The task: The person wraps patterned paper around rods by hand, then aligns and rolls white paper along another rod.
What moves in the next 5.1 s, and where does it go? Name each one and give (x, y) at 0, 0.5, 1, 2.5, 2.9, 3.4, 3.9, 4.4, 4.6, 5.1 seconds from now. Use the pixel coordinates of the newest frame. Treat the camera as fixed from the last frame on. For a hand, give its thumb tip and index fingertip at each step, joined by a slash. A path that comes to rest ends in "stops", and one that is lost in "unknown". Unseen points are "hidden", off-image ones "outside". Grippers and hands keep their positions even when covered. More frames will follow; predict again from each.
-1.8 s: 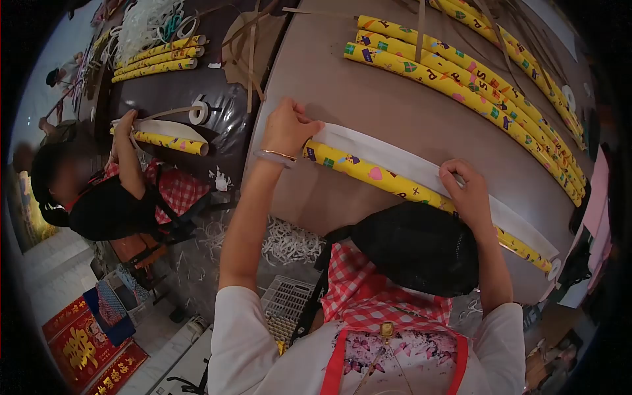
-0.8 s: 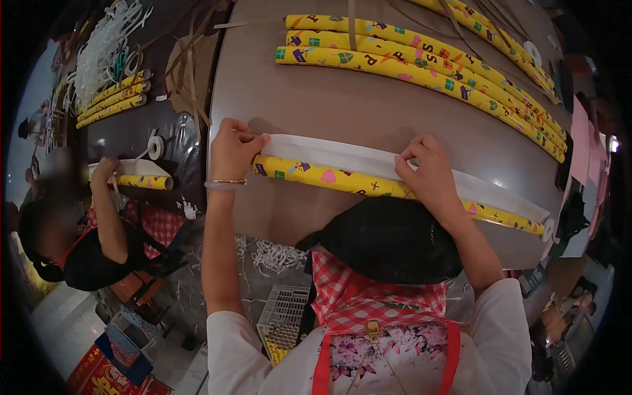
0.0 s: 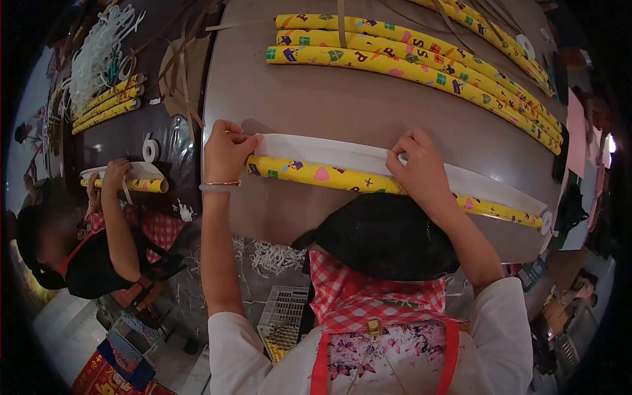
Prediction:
small white tape roll: (403, 158) (402, 158) (401, 157) (397, 156) (398, 155) (397, 156) (396, 156) (398, 163) (395, 167) (419, 169)
left hand: (259, 136)/(238, 132) (258, 136)/(238, 132) (258, 136)/(238, 131) (259, 136)/(236, 131) (262, 140)/(233, 136) (246, 132)/(233, 129) (366, 148)/(362, 139) (373, 147)/(366, 141) stops
right hand: (394, 154)/(400, 154) (393, 154)/(399, 156) (392, 153)/(399, 155) (389, 154)/(396, 155) (390, 154)/(396, 154) (391, 154)/(397, 154) (389, 155)/(397, 153) (387, 169)/(399, 158) (385, 175)/(399, 160) (405, 171)/(422, 158)

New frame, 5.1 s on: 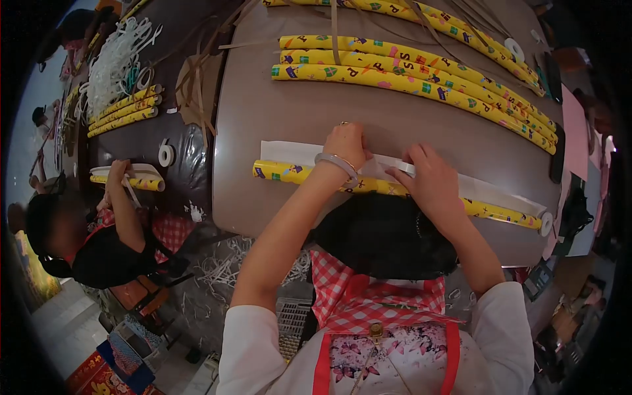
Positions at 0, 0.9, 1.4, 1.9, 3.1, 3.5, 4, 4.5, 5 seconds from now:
rod wrapped in yellow patterned paper with white flap: (377, 184) (404, 188) (410, 189) stops
small white tape roll: (407, 170) (455, 187) (481, 190) (490, 193) (486, 185) stops
right hand: (394, 172)/(409, 160) (439, 183)/(449, 177) (467, 180)/(471, 186) (478, 186)/(487, 191) (473, 179)/(485, 183) (472, 178)/(484, 183) stops

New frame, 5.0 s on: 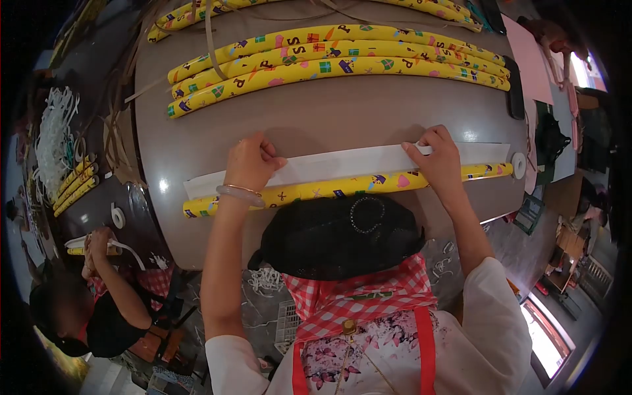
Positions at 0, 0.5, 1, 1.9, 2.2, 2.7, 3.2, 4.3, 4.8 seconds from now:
rod wrapped in yellow patterned paper with white flap: (343, 183) (341, 183) (356, 180) (381, 169) (392, 168) (392, 178) (399, 178) (420, 177) (415, 177)
small white tape roll: (425, 149) (423, 148) (421, 147) (410, 143) (411, 145) (412, 148) (439, 150) (510, 156) (502, 151)
left hand: (280, 161)/(267, 156) (281, 161)/(269, 156) (302, 159)/(270, 149) (320, 153)/(304, 148) (310, 149)/(299, 142) (392, 144)/(389, 138) (400, 147)/(390, 141) stops
right hand: (408, 146)/(423, 145) (406, 146)/(423, 144) (406, 146)/(421, 142) (401, 145)/(412, 134) (406, 148)/(415, 138) (405, 151)/(419, 139) (435, 160)/(440, 146) (505, 156)/(514, 159) (495, 148)/(502, 149)

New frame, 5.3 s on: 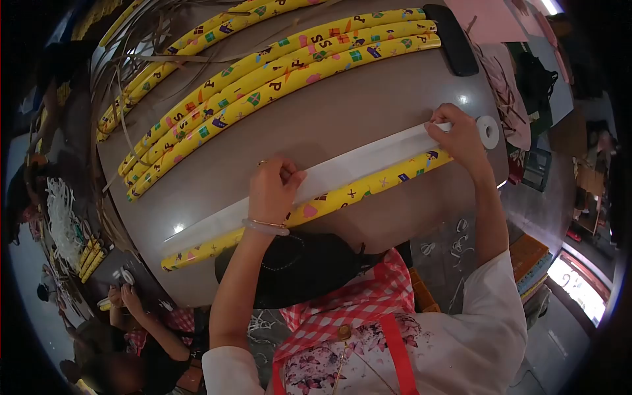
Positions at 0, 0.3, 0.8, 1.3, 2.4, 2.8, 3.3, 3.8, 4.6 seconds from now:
rod wrapped in yellow patterned paper with white flap: (324, 201) (323, 201) (323, 201) (323, 200) (358, 188) (362, 185) (364, 188) (360, 189) (379, 182)
small white tape roll: (443, 127) (442, 127) (440, 127) (438, 127) (433, 127) (433, 127) (462, 126) (470, 121) (477, 114)
right hand: (431, 125)/(440, 122) (430, 126)/(441, 124) (429, 124)/(440, 122) (428, 125)/(440, 122) (426, 129)/(436, 121) (426, 128)/(435, 121) (450, 125)/(458, 122) (464, 122)/(469, 116) (470, 114)/(476, 112)

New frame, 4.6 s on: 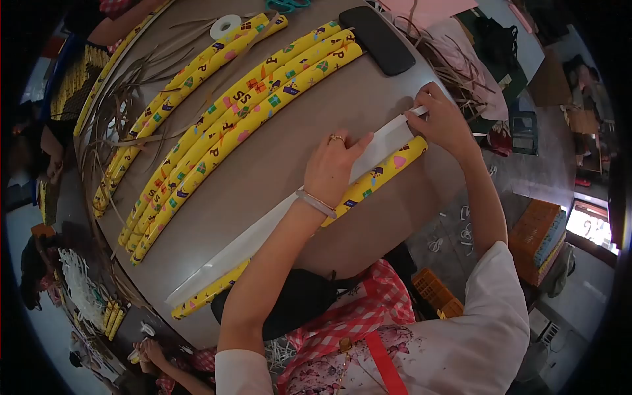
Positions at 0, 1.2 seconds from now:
left hand: (345, 156)/(370, 137) (347, 161)/(365, 150)

